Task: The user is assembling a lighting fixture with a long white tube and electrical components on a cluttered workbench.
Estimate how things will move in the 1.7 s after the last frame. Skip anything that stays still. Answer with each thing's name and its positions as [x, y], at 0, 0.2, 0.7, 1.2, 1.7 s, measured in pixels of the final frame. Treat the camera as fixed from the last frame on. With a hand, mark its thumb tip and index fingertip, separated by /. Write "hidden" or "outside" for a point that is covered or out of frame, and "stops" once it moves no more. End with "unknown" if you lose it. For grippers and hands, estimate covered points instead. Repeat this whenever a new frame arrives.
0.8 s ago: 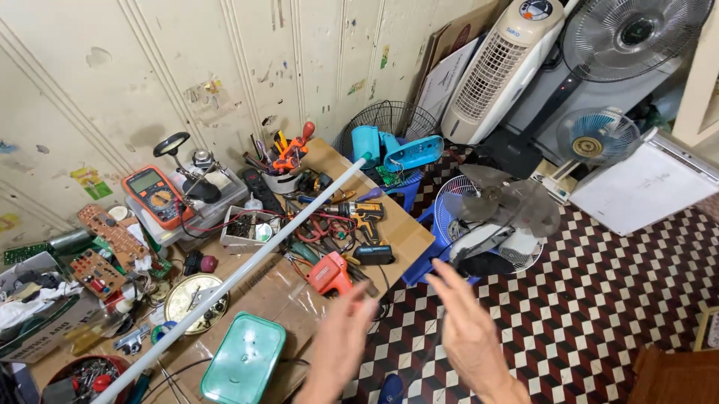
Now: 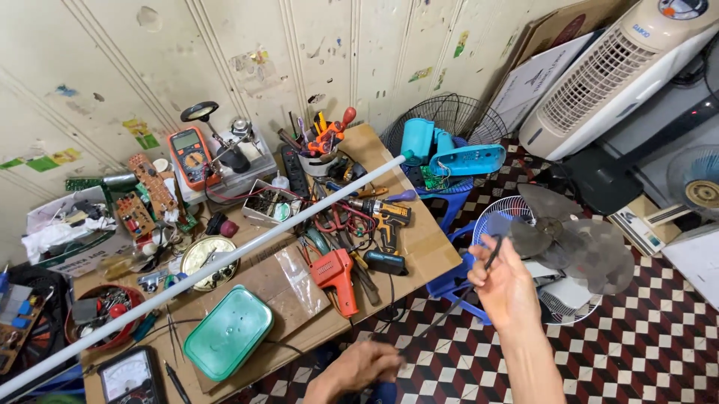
black electrical cord: [492, 254] [483, 224] [308, 252] [229, 301] [145, 352]
left hand: [396, 364]/[398, 372] [385, 352]/[387, 340] [311, 251]/[329, 247] [259, 328]/[276, 322] [237, 398]/[240, 378]
right hand: [513, 242]/[480, 240] [476, 235]/[463, 224] [409, 367]/[407, 367] [237, 317]/[231, 312] [160, 361]/[159, 351]

